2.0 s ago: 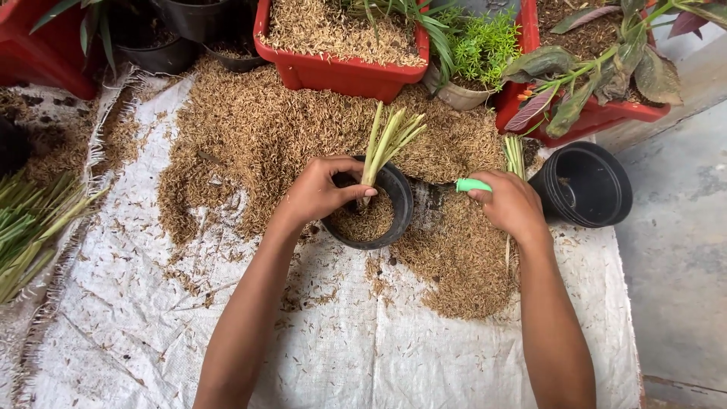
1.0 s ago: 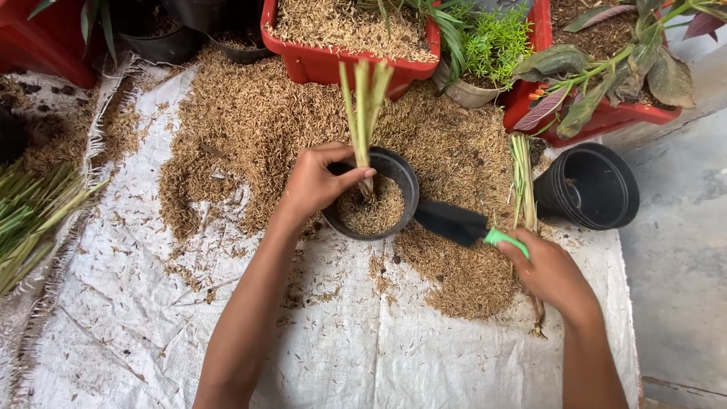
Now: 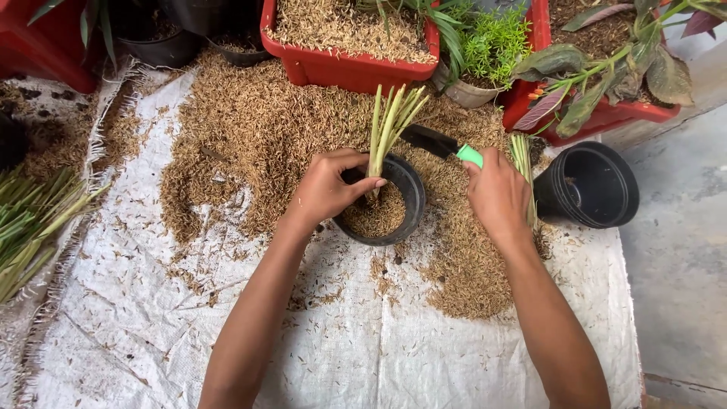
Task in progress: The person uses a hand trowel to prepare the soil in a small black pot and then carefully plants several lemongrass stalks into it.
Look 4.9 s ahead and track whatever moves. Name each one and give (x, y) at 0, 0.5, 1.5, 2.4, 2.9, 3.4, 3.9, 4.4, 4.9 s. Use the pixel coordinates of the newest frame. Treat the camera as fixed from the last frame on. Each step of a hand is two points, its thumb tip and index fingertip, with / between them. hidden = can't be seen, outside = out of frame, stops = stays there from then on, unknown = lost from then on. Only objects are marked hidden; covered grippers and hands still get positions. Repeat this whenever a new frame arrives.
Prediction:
hand trowel with green handle: (449, 148) (476, 182) (476, 187) (467, 181) (447, 184) (495, 179) (461, 186) (426, 192) (441, 189)
bunch of trimmed lemongrass stalks: (383, 141) (393, 149) (390, 144) (394, 175) (396, 182) (391, 174) (392, 181) (389, 174) (389, 175)
left hand: (379, 184)/(373, 162) (384, 188)/(380, 168) (383, 184)/(378, 165) (383, 204)/(383, 184) stops
right hand: (474, 159)/(481, 159) (489, 204)/(494, 197) (478, 203)/(468, 201) (468, 215)/(469, 203) (452, 216)/(456, 204) (489, 210)/(496, 198) (469, 207)/(457, 200) (447, 225)/(438, 212) (446, 218)/(448, 207)

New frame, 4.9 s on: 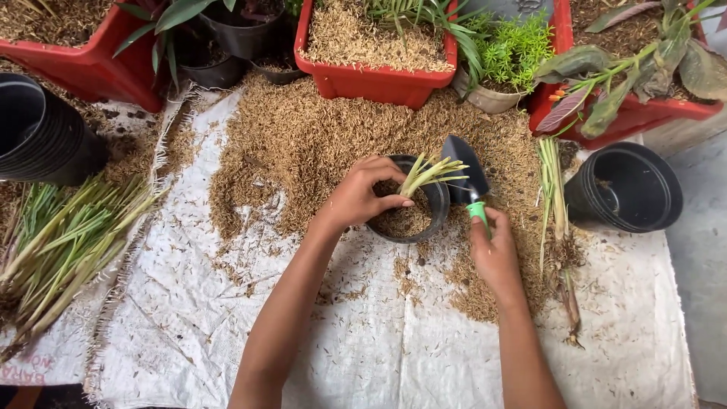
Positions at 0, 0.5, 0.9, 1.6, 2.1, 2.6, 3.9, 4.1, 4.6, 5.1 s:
hand trowel with green handle: (471, 191) (517, 184) (500, 194) (471, 187) (482, 189) (480, 191) (514, 195) (506, 197) (494, 190) (493, 186)
right hand: (477, 220)/(479, 210) (514, 218)/(523, 206) (494, 219)/(497, 214) (482, 221)/(469, 212) (488, 222)/(488, 210) (483, 222)/(490, 209) (509, 222)/(519, 215) (500, 221)/(505, 218) (501, 217)/(485, 211) (494, 223)/(495, 209)

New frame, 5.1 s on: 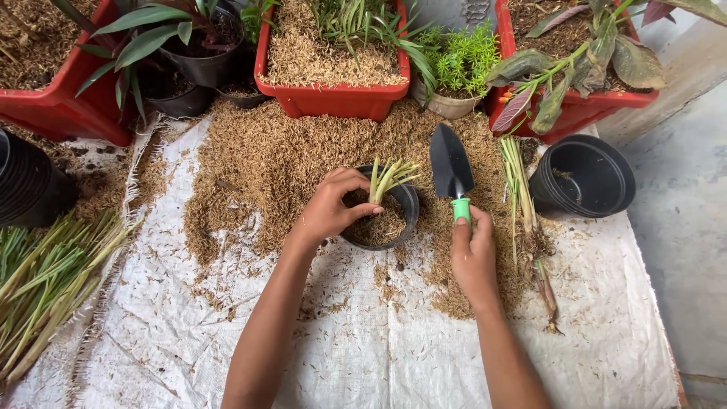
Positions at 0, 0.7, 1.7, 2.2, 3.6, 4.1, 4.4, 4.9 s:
hand trowel with green handle: (457, 186) (485, 193) (439, 192) (459, 198) (444, 197) (439, 196) (441, 203) (473, 190)
right hand: (461, 221)/(462, 208) (486, 223)/(493, 213) (452, 226)/(446, 213) (464, 226)/(469, 218) (454, 235)/(450, 223) (453, 232)/(450, 217) (453, 227)/(456, 216) (476, 221)/(485, 205)

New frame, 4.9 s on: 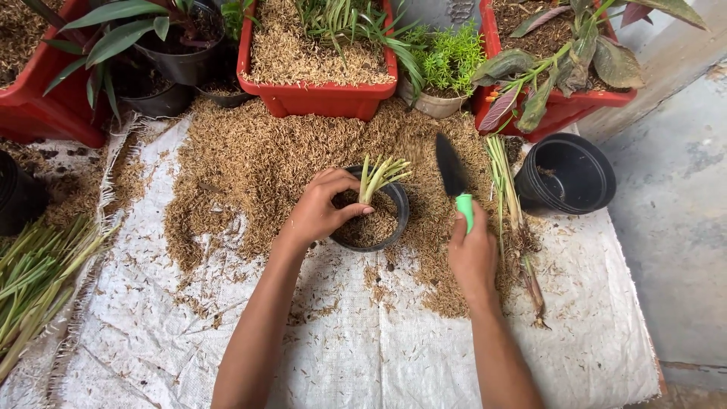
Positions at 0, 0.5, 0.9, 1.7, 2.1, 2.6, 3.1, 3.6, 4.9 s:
hand trowel with green handle: (459, 187) (453, 196) (444, 190) (430, 203) (457, 188) (468, 190) (445, 189) (423, 205) (459, 189)
right hand: (463, 217)/(471, 202) (455, 218)/(453, 217) (457, 214)/(443, 211) (442, 227)/(444, 217) (463, 220)/(472, 204) (467, 221)/(476, 209) (456, 210)/(444, 205) (453, 229)/(439, 215) (464, 218)/(470, 202)

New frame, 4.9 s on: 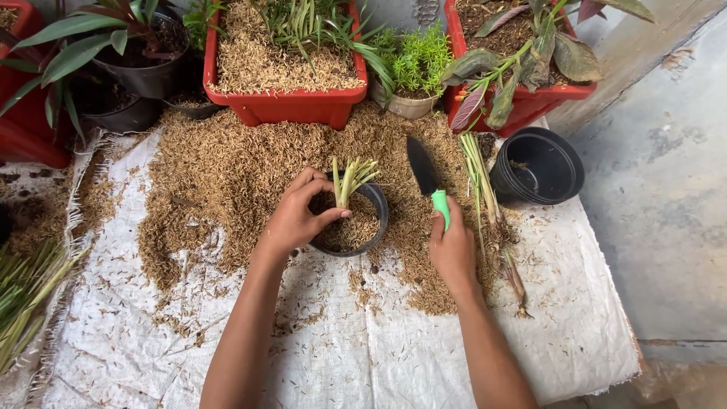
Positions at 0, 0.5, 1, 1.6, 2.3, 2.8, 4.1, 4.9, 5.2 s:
hand trowel with green handle: (433, 186) (443, 187) (431, 185) (413, 184) (433, 179) (428, 192) (406, 195) (447, 189) (425, 194)
right hand: (440, 214)/(445, 198) (444, 213)/(449, 203) (441, 209)/(428, 203) (428, 216)/(423, 200) (442, 212)/(448, 193) (426, 216)/(425, 213) (421, 223)/(420, 208) (447, 217)/(452, 208) (434, 213)/(423, 213)

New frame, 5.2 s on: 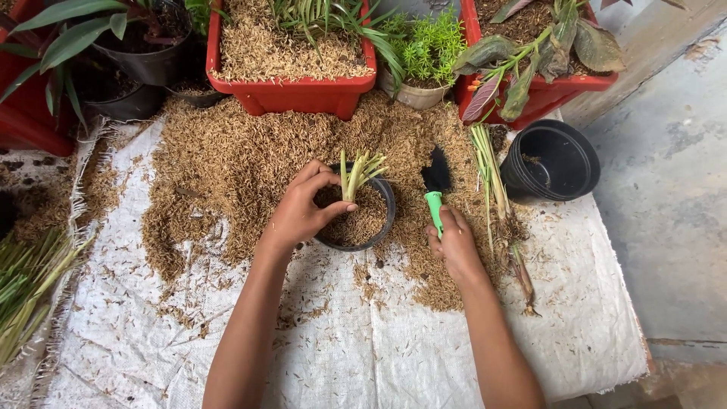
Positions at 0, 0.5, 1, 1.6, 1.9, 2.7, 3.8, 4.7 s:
hand trowel with green handle: (435, 187) (411, 184) (431, 165) (428, 148) (420, 161) (377, 137) (358, 227) (411, 191)
left hand: (353, 208)/(343, 189) (353, 207)/(344, 188) (352, 207)/(345, 185) (348, 193)/(346, 178) stops
right hand: (444, 207)/(432, 207) (432, 214)/(416, 205) (421, 213)/(407, 201) (393, 180)/(395, 166) (396, 152)/(387, 158) (364, 142)/(360, 143) (360, 225)/(347, 218) (397, 180)/(405, 186)

